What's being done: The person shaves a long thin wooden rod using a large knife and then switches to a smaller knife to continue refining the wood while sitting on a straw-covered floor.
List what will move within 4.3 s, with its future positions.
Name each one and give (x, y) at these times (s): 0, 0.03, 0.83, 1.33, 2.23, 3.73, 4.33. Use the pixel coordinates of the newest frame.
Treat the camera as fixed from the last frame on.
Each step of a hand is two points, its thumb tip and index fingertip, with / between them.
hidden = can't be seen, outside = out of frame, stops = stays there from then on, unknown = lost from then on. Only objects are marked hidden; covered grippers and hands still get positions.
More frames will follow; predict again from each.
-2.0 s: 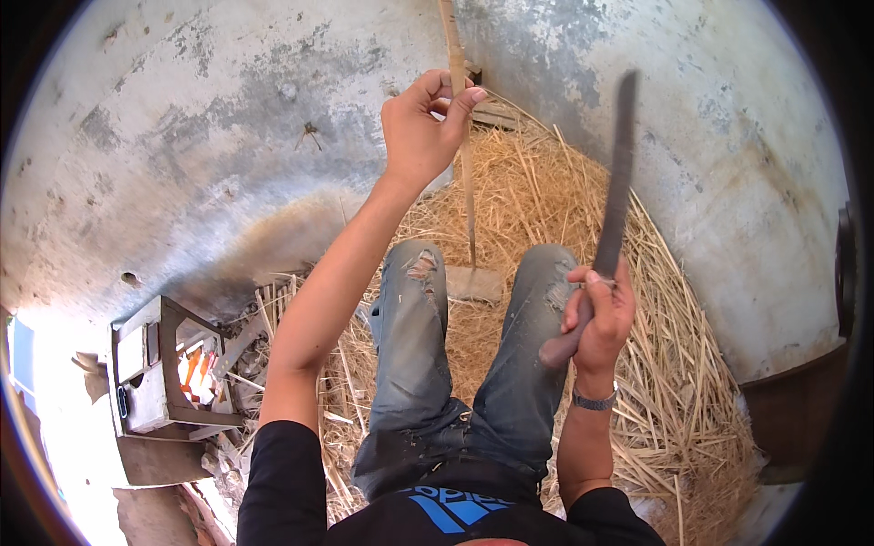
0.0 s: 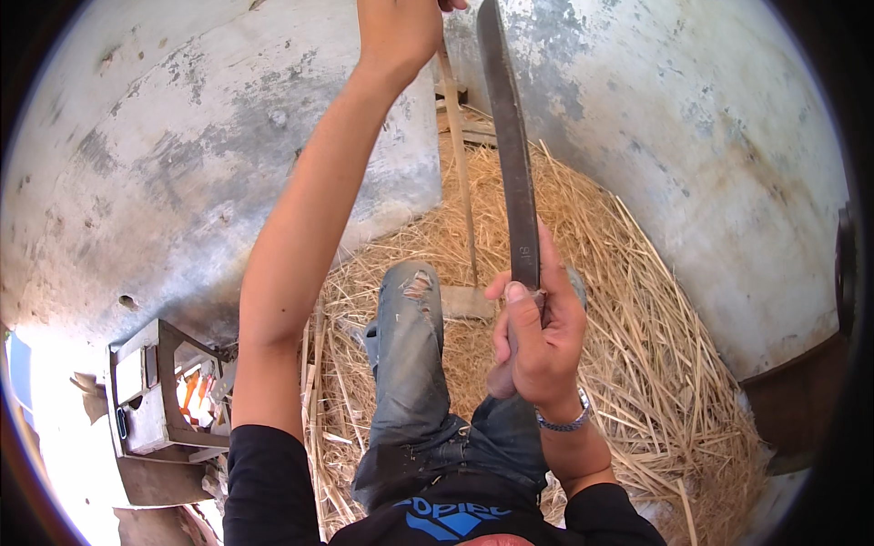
long thin wooden rod: (456, 130) (458, 131) (459, 135) (451, 128) (455, 132) (429, 132) (432, 140)
large dark-bladed knife: (519, 205) (518, 206) (552, 215) (561, 194) (697, 199) (486, 250) (462, 296)
right hand: (521, 288)/(539, 222) (521, 288)/(537, 223) (549, 286)/(562, 230) (558, 270)/(574, 208) (656, 268)/(670, 197) (502, 305)/(511, 243) (461, 323)/(474, 291)

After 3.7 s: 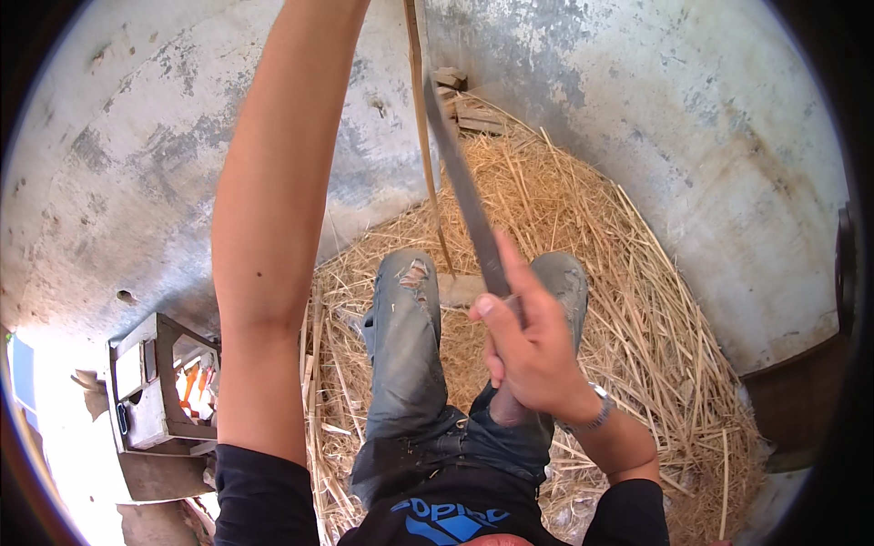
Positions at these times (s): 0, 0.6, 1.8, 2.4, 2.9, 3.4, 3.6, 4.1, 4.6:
long thin wooden rod: (421, 116) (423, 125) (455, 110) (436, 105) (430, 103) (423, 100) (420, 99) (424, 105) (471, 107)
large dark-bladed knife: (481, 239) (458, 285) (601, 190) (584, 197) (567, 192) (560, 202) (561, 201) (566, 201) (682, 160)
right hand: (497, 297)/(507, 231) (458, 314)/(472, 280) (635, 254)/(629, 177) (630, 278)/(641, 199) (582, 276)/(594, 209) (569, 288)/(582, 217) (571, 287)/(583, 217) (577, 285)/(587, 217) (676, 214)/(673, 147)

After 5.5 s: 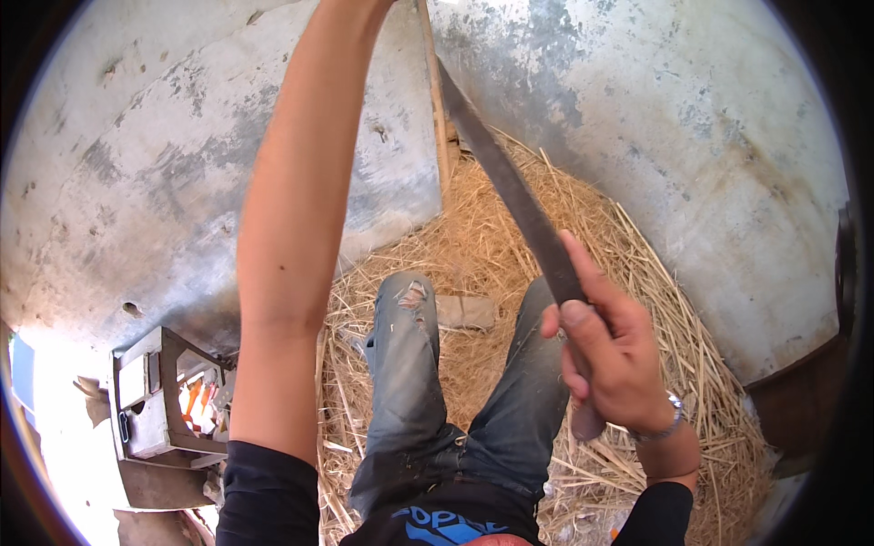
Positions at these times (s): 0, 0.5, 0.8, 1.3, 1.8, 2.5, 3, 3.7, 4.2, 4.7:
long thin wooden rod: (440, 130) (453, 132) (456, 137) (424, 131) (445, 140) (464, 142) (451, 144) (452, 135) (433, 133) (400, 136)
large dark-bladed knife: (542, 243) (627, 205) (577, 237) (556, 223) (531, 218) (578, 239) (686, 193) (587, 229) (610, 212) (570, 216)
right hand: (588, 296)/(572, 235) (625, 277)/(616, 211) (605, 282)/(591, 220) (580, 286)/(572, 225) (562, 292)/(557, 218) (630, 262)/(610, 203) (663, 251)/(657, 178) (647, 260)/(641, 186) (634, 275)/(627, 213) (595, 287)/(594, 218)

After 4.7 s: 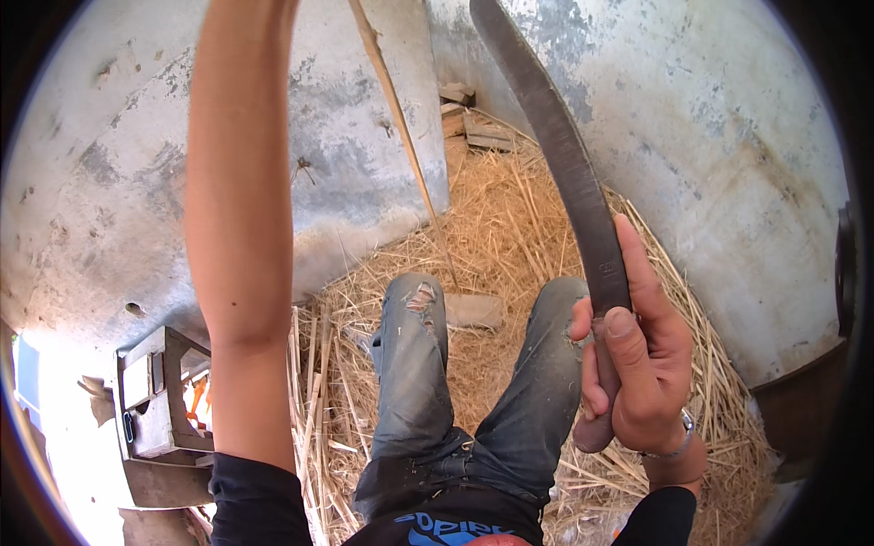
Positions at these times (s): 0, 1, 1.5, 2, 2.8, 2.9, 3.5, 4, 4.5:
long thin wooden rod: (404, 132) (443, 133) (408, 133) (431, 133) (467, 134) (470, 139) (463, 131) (444, 138) (432, 135)
large dark-bladed knife: (593, 225) (550, 244) (660, 213) (619, 222) (562, 233) (600, 236) (587, 244) (673, 240) (532, 273)
right hand: (618, 307)/(618, 227) (598, 290)/(597, 210) (688, 262)/(673, 202) (645, 273)/(635, 210) (610, 269)/(599, 203) (626, 271)/(605, 208) (679, 296)/(674, 213) (677, 325)/(667, 228) (622, 341)/(629, 249)

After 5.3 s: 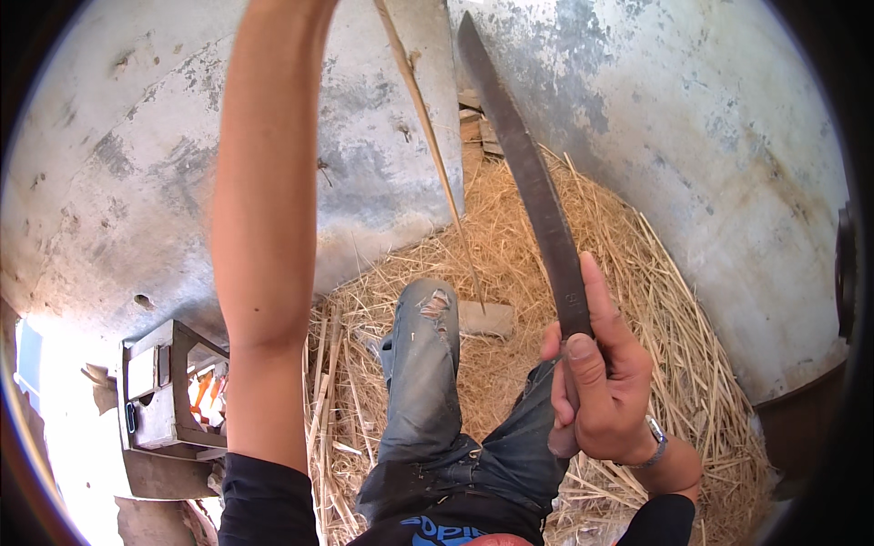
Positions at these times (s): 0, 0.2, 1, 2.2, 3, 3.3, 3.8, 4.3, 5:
long thin wooden rod: (433, 146) (460, 144) (453, 153) (466, 154) (461, 163) (475, 160) (466, 167) (430, 168) (378, 177)
large dark-bladed knife: (556, 246) (565, 246) (573, 287) (619, 236) (592, 277) (550, 304) (493, 344) (452, 272) (439, 317)
right hand: (579, 335)/(584, 260) (582, 344)/(590, 256) (613, 302)/(597, 250) (643, 285)/(632, 218) (604, 353)/(606, 288) (562, 361)/(566, 303) (494, 374)/(503, 340) (446, 336)/(465, 290) (433, 358)/(446, 327)

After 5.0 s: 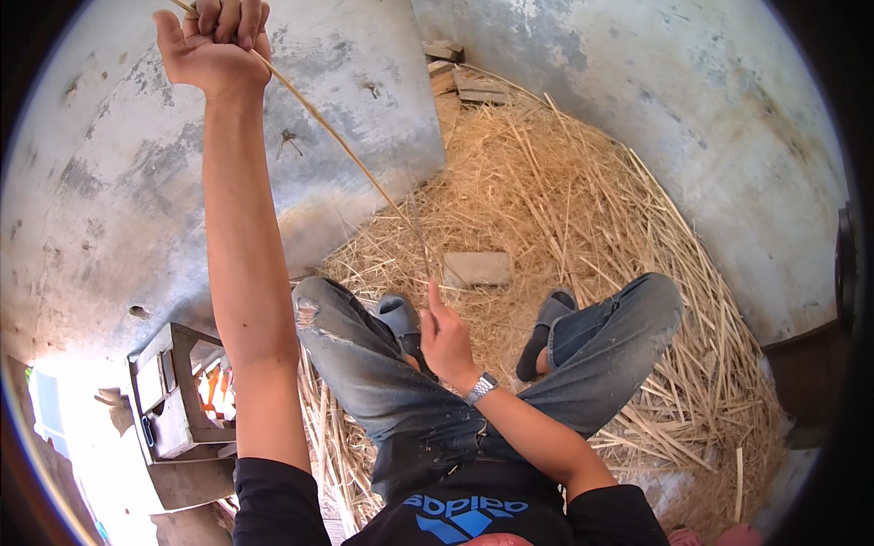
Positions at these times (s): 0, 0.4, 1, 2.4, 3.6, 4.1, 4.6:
long thin wooden rod: (335, 134) (254, 171) (295, 152) (380, 124) (395, 133) (400, 147) (398, 139)
large dark-bladed knife: (427, 273) (490, 280) (480, 292) (484, 247) (485, 267) (497, 273) (519, 253)
left hand: (161, 13)/(201, 38) (158, 118)/(175, 93) (319, 166)/(348, 178) (385, 144)/(415, 171) (414, 163)/(440, 191) (407, 164)/(430, 190) (402, 163)/(427, 188)
right hand: (427, 317)/(437, 283) (481, 313)/(494, 291) (471, 326)/(487, 302) (490, 276)/(494, 259) (498, 299)/(496, 287) (506, 294)/(507, 284) (528, 277)/(526, 268)

